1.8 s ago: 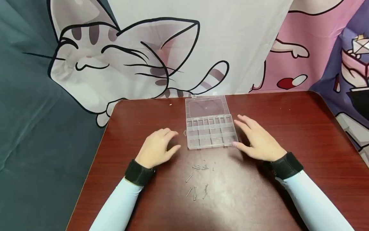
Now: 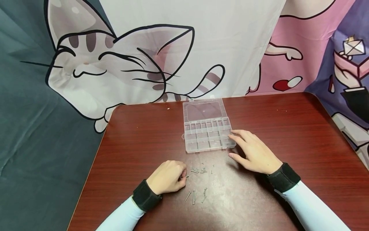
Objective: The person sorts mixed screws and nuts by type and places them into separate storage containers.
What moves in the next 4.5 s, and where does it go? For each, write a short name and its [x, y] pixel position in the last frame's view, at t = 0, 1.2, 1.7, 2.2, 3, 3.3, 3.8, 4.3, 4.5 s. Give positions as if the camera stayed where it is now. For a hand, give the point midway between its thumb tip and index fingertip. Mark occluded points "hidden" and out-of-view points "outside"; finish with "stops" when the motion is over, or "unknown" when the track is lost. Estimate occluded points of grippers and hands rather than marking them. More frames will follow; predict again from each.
long silver screw: [186, 177] [182, 133] [186, 126] hidden hidden hidden hidden [192, 136] [192, 136]
left hand: [177, 178] [175, 135] [180, 127] [187, 135] [189, 137] [188, 136] [188, 142] [188, 166] [188, 170]
right hand: [225, 145] [228, 134] [231, 138] stops

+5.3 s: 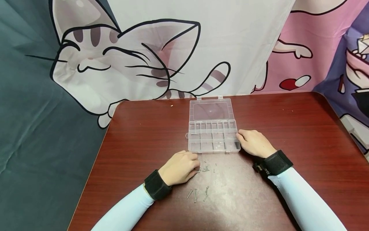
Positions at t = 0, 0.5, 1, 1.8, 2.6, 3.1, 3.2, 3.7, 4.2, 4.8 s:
left hand: [189, 170] [188, 168] [188, 143] [188, 135] [190, 135] [190, 135] [190, 135] [190, 145] [184, 175] [182, 188]

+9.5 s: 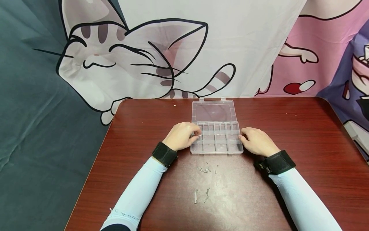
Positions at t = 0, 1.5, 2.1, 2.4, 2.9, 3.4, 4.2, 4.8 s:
left hand: [194, 136] [190, 192] [191, 196] [190, 195] [192, 173] [193, 135] stops

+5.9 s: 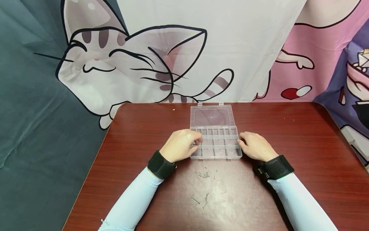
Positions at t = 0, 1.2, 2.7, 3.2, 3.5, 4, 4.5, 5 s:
long silver screw: [195, 200] [196, 200] hidden [197, 140] [196, 138] hidden hidden hidden

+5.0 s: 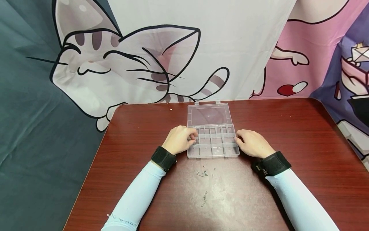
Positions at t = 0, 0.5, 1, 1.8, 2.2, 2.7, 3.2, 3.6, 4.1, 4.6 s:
left hand: [191, 138] [191, 138] [192, 138] [203, 153] [206, 174] [204, 194] [201, 198] [202, 195] [203, 178] [202, 162]

